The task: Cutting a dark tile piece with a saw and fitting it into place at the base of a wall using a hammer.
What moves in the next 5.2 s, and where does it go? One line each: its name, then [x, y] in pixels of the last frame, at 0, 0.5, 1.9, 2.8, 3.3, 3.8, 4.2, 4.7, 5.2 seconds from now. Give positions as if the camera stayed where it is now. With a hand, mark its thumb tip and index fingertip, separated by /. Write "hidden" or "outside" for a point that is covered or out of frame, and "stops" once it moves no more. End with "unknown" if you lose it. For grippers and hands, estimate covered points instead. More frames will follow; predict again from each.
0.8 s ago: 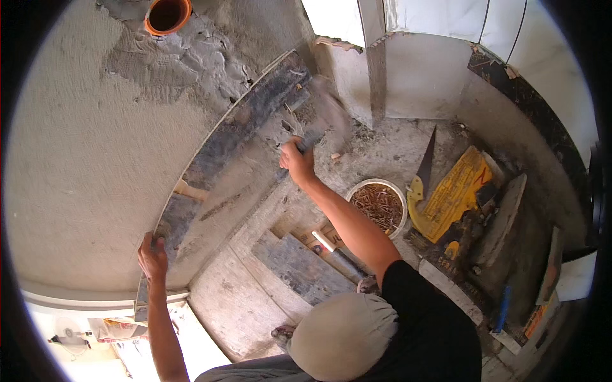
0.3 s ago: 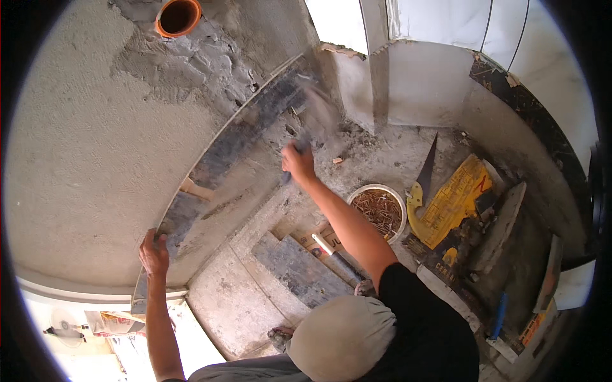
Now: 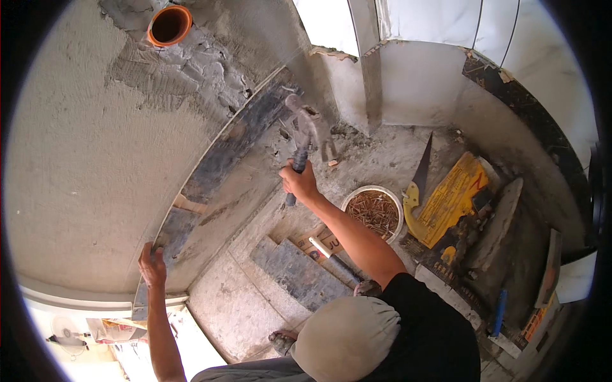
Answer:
claw hammer with black handle: [302, 151] [308, 140] [304, 118] [293, 120] [295, 139] [292, 293] [310, 293] [316, 294] [316, 294]
left hand: [157, 249]/[151, 244] [157, 244]/[151, 240] [156, 241]/[149, 236] [157, 240]/[151, 237] [159, 240]/[151, 235] [169, 228]/[162, 223] [174, 218]/[166, 211] [174, 214]/[167, 207] [179, 212]/[173, 205]
right hand: [280, 170]/[288, 173] [291, 143]/[300, 151] [291, 139]/[298, 144] [276, 137]/[283, 143] [281, 168]/[286, 174] [307, 303]/[316, 295] [327, 300]/[330, 289] [318, 273]/[327, 267] [268, 88]/[281, 103]

